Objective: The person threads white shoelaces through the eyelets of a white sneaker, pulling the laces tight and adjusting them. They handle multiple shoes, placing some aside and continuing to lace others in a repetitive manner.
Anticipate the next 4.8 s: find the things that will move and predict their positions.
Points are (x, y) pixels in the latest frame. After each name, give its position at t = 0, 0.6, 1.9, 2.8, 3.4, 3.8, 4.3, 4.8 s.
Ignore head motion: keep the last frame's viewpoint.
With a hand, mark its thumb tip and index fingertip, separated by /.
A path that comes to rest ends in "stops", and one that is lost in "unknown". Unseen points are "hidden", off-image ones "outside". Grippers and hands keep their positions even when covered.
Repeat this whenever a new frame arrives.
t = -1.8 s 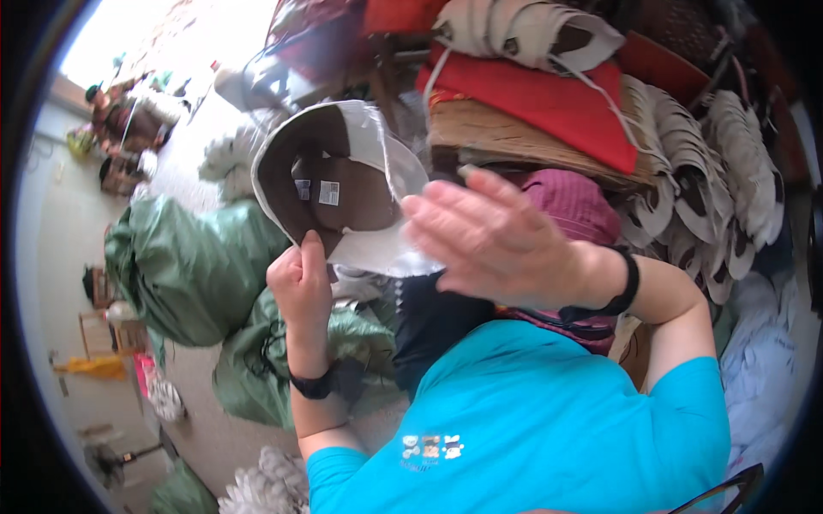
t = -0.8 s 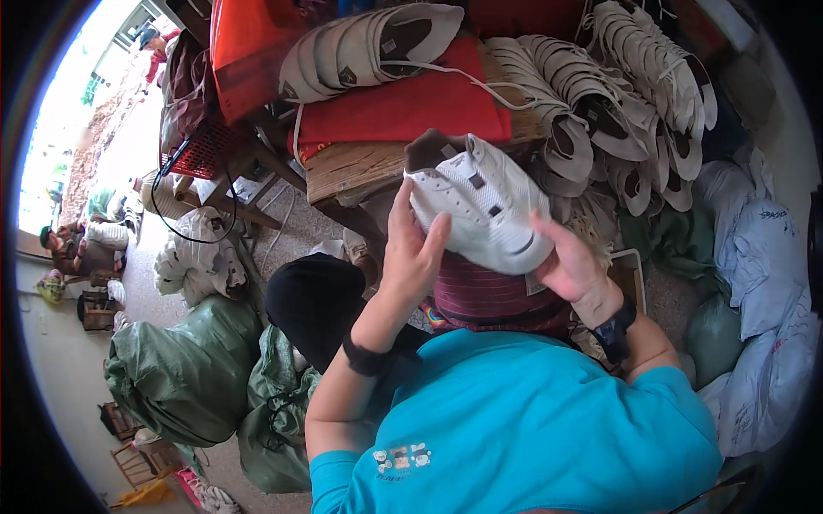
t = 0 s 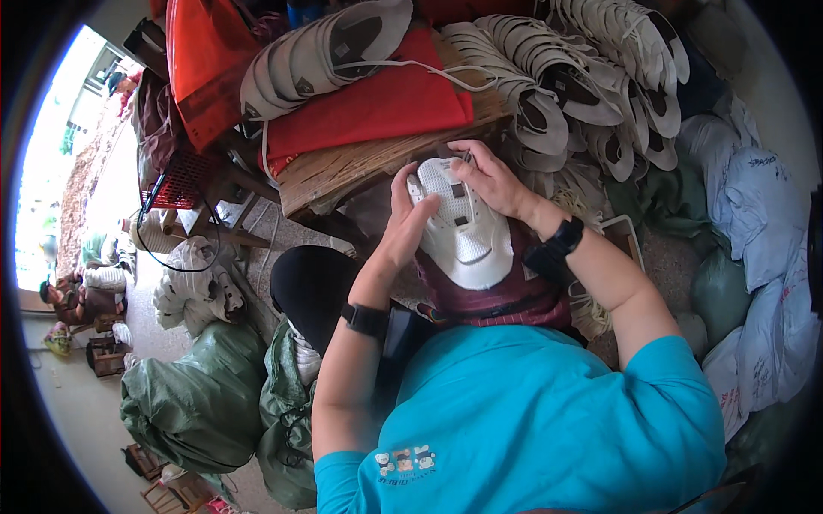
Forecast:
white sneaker upper: (460, 222) (448, 213) (449, 201) (449, 201) (453, 207) stops
white shoelace: hidden hidden (529, 245) (478, 239) (477, 207) stops
left hand: (434, 198)/(414, 167) (408, 176)/(410, 173) (522, 272)/(525, 221) (476, 255)/(481, 263) (459, 228)/(452, 215) (460, 234)/(455, 212) (460, 237)/(455, 215) (455, 242)/(457, 215)
right hand: (457, 165)/(452, 145) (598, 204)/(591, 206) (545, 243)/(537, 244) (507, 220)/(489, 210) (482, 205)/(481, 199) (477, 208)/(479, 200) (475, 210)/(480, 204) (468, 211)/(471, 204)

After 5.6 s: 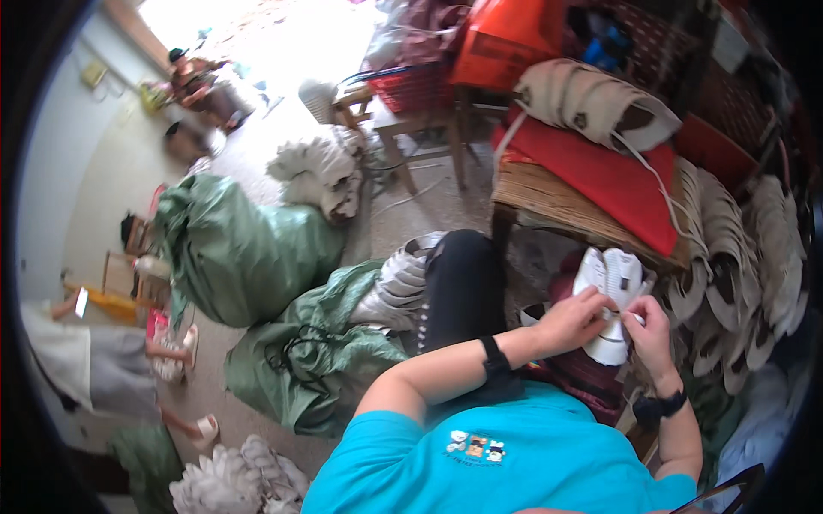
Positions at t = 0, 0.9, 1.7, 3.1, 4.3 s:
white shoelace: (616, 312) (615, 307) (507, 297) (539, 300) (554, 298)
left hand: (600, 323)/(609, 308) (605, 312)/(603, 304) (285, 259)/(290, 252) (327, 252)/(328, 243) (488, 256)/(491, 244)
right hand: (627, 314)/(631, 312) (622, 309)/(623, 309) (644, 343)/(646, 345) (692, 379)/(689, 373) (691, 312)/(688, 309)

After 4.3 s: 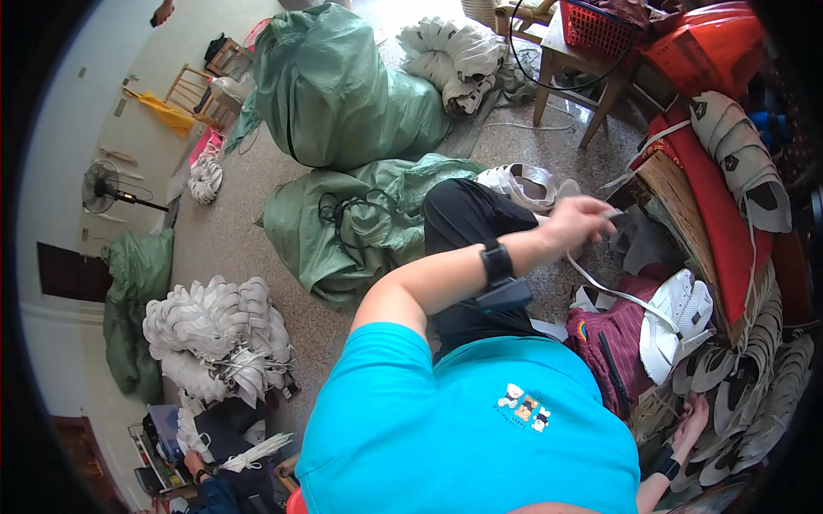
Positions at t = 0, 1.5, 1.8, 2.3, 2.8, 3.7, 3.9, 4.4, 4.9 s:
white sneaker upper: (673, 325) (664, 322) (662, 323) (668, 330) (668, 327) (660, 324) (662, 324) (655, 321) (658, 327)
white shoelace: (624, 296) (657, 332) (665, 330) (653, 333) (653, 328) (674, 357) (674, 360) (669, 359) (688, 344)
left hand: (609, 218)/(614, 211) (658, 324)/(648, 330) (659, 319)/(651, 315) (661, 324)/(678, 314) (662, 327)/(673, 316) (705, 322)/(699, 316) (698, 334)/(695, 326) (679, 341)/(682, 336) (699, 306)/(712, 292)
right hand: (701, 397)/(700, 392) (674, 353)/(682, 347) (681, 345)/(690, 334) (686, 358)/(700, 338) (683, 366)/(695, 345) (679, 359)/(693, 337) (679, 358)/(695, 341) (681, 355)/(693, 346) (712, 333)/(704, 332)

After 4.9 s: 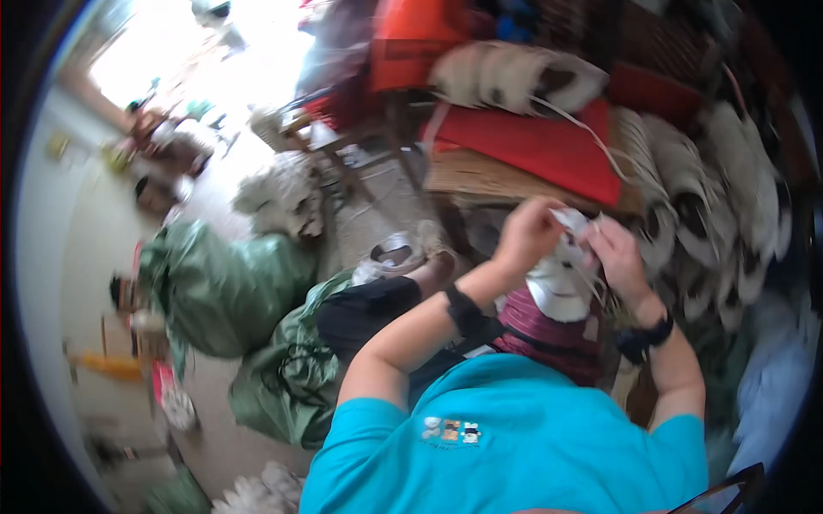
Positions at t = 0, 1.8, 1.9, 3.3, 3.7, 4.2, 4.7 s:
white shoelace: (579, 263) (563, 208) (562, 210) (555, 258) (551, 263) (557, 261) (560, 263)
left hand: (561, 228)/(560, 207) (532, 207)/(545, 223) (531, 209)/(543, 225) (367, 198)/(370, 199) (280, 231)/(280, 232) (510, 224)/(523, 233) (534, 256)/(534, 273)
right hand: (590, 234)/(584, 241) (581, 267)/(582, 259) (579, 267)/(580, 260) (678, 217)/(672, 208) (733, 293)/(732, 286) (597, 252)/(593, 249) (583, 263)/(588, 261)

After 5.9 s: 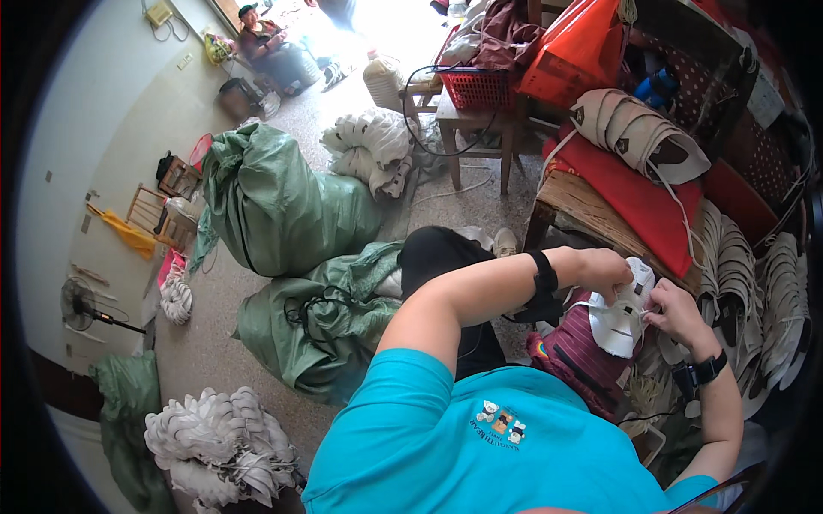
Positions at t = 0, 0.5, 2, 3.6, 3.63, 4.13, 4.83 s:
white shoelace: (626, 306) (641, 305) (648, 289) (657, 276) (660, 275) (620, 282) (612, 281)
left hand: (607, 303)/(613, 291) (626, 296)/(623, 288) (600, 294)/(600, 291) (615, 173)/(623, 190) (602, 163)/(610, 179) (575, 185)/(590, 206) (517, 167)/(521, 174)
right hand: (647, 322)/(652, 309) (654, 301)/(657, 308) (695, 235)/(683, 255) (781, 256)/(775, 254) (748, 269)/(743, 271) (644, 318)/(644, 314) (672, 314)/(670, 310)

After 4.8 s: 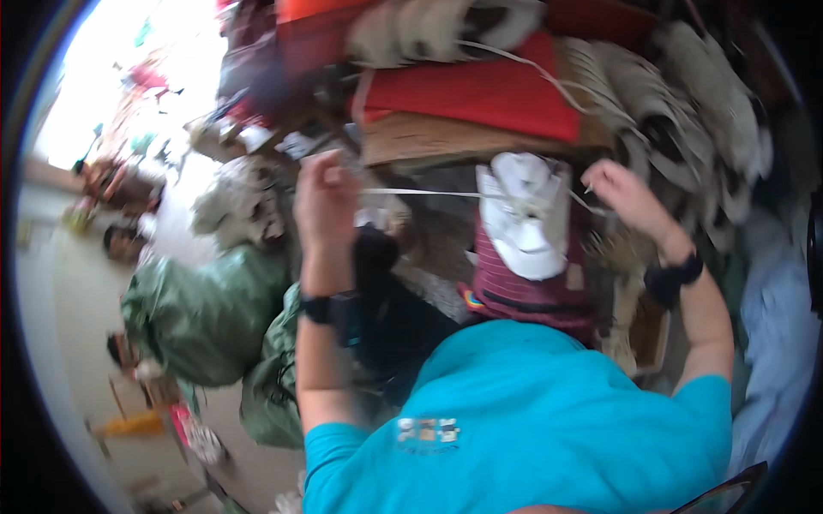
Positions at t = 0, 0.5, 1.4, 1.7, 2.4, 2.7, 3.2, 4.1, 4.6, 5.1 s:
white shoelace: (495, 197) (539, 200) (528, 205) (524, 207) (526, 205) stops
left hand: (323, 156)/(331, 160) (236, 169)/(243, 162) (491, 194)/(501, 213) (494, 204)/(495, 223) (493, 204)/(492, 188) (500, 205)/(489, 193) (502, 196)/(495, 196) (513, 190)/(508, 185) stops
right hand: (593, 182)/(589, 179) (775, 124)/(774, 115) (555, 200)/(558, 205) (555, 203)/(558, 197) (565, 205)/(562, 188) (549, 193)/(559, 194) (545, 187)/(549, 190) (538, 195)/(539, 187) (537, 178)/(537, 164) (543, 181)/(539, 166)

